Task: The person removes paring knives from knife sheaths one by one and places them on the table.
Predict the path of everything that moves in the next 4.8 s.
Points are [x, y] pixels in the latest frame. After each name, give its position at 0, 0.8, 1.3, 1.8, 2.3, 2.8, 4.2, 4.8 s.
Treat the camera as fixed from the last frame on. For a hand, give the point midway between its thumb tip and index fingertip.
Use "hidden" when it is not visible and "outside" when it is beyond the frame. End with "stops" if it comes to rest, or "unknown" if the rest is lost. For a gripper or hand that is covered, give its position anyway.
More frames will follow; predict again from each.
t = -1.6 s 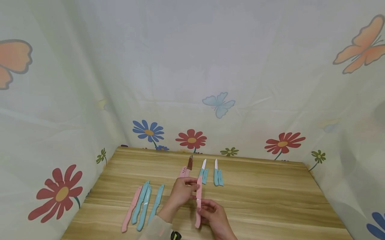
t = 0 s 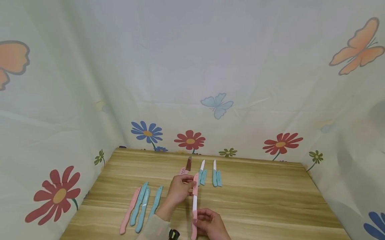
pink paring knife with white blade: [195, 216] [193, 218] [194, 217] [194, 217] [193, 209] [192, 202] [184, 211] [183, 212]
pink knife sheath: [196, 184] [191, 181] [191, 181] [185, 181] [177, 178] [175, 185] [176, 216] [177, 217]
left hand: [198, 178] [194, 174] [194, 175] [189, 174] [180, 172] [179, 179] [180, 210] [179, 210]
right hand: [196, 215] [195, 219] [195, 218] [195, 217] [196, 205] [194, 198] [186, 209] [185, 209]

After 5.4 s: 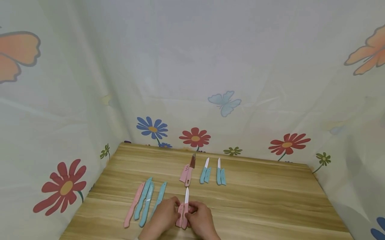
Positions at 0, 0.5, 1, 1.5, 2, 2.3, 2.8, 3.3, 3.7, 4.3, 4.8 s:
teal paring knife with white blade: [156, 206] [156, 206] [156, 206] [156, 206] [158, 205] [158, 205] [157, 206] [157, 206] [159, 205] [165, 204] [172, 203]
teal knife sheath: [162, 191] [162, 191] [162, 191] [162, 191] [163, 190] [163, 191] [160, 192] [157, 192] [158, 190] [164, 187] [172, 187]
left hand: [183, 207] [182, 205] [175, 201] [165, 202] [164, 204] [164, 206] [161, 205] [161, 205] [163, 204] [166, 200] [172, 201]
right hand: [189, 207] [190, 207] [189, 203] [173, 206] [165, 209] [164, 210] [165, 211] [165, 212] [166, 210] [173, 205] [178, 202]

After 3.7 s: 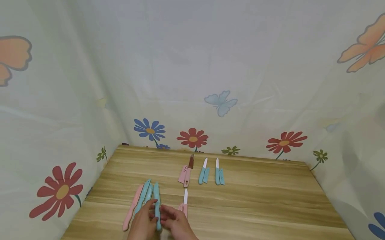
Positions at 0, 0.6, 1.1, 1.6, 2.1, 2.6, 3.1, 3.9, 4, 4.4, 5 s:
teal paring knife with white blade: [158, 207] [163, 206] [170, 205] [177, 206] [186, 205] [192, 205] [197, 205] [204, 206] stops
teal knife sheath: [156, 191] [162, 189] [170, 188] [176, 188] [186, 188] [192, 188] [197, 188] [204, 190] stops
left hand: [161, 205] [165, 202] [171, 203] [180, 207] [189, 206] [195, 206] [199, 205] [206, 208] stops
right hand: [165, 211] [171, 206] [176, 203] [182, 205] [191, 205] [196, 205] [201, 205] [208, 207] stops

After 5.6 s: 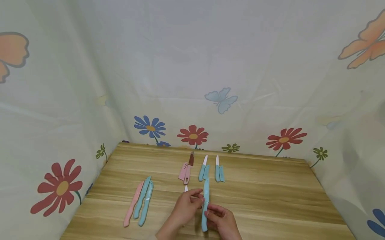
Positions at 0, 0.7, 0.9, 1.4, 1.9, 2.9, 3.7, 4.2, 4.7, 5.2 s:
teal paring knife with white blade: [206, 206] [206, 208] [206, 208] [206, 208] [207, 209] [205, 213] [204, 219] [203, 223] [203, 223] [208, 221]
teal knife sheath: [207, 189] [208, 190] [208, 190] [207, 190] [207, 191] [207, 192] [206, 190] [202, 186] [200, 186] [199, 191]
left hand: [207, 193] [209, 186] [209, 187] [209, 187] [209, 187] [209, 188] [208, 185] [205, 180] [203, 180] [201, 184]
right hand: [208, 207] [209, 208] [208, 209] [209, 209] [208, 209] [207, 214] [205, 222] [205, 229] [206, 229] [210, 226]

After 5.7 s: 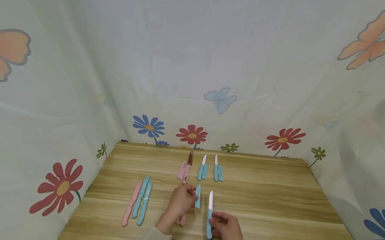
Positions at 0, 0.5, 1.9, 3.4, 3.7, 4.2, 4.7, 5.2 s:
teal paring knife with white blade: [210, 214] [208, 207] [204, 202] stops
teal knife sheath: [198, 197] [199, 202] [200, 207] stops
left hand: [200, 191] [200, 195] [201, 201] [200, 202] [198, 199] [184, 197] [165, 202] [153, 203]
right hand: [212, 214] [211, 206] [207, 200] [209, 198] [205, 197] [188, 199] [170, 205] [160, 207]

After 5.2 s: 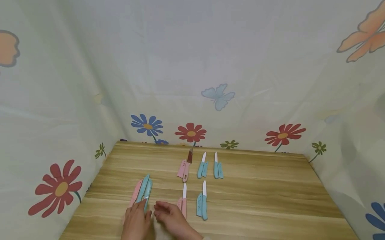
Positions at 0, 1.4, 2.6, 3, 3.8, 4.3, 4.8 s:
teal paring knife in sheath: [146, 198] [150, 200] [156, 200] [160, 201] [168, 201] [176, 200] [183, 200]
left hand: [153, 202] [153, 205] [160, 204] [164, 204] [173, 205] [181, 206] [188, 205]
right hand: [160, 205] [158, 211] [164, 205] [167, 204] [173, 203] [181, 203] [188, 202]

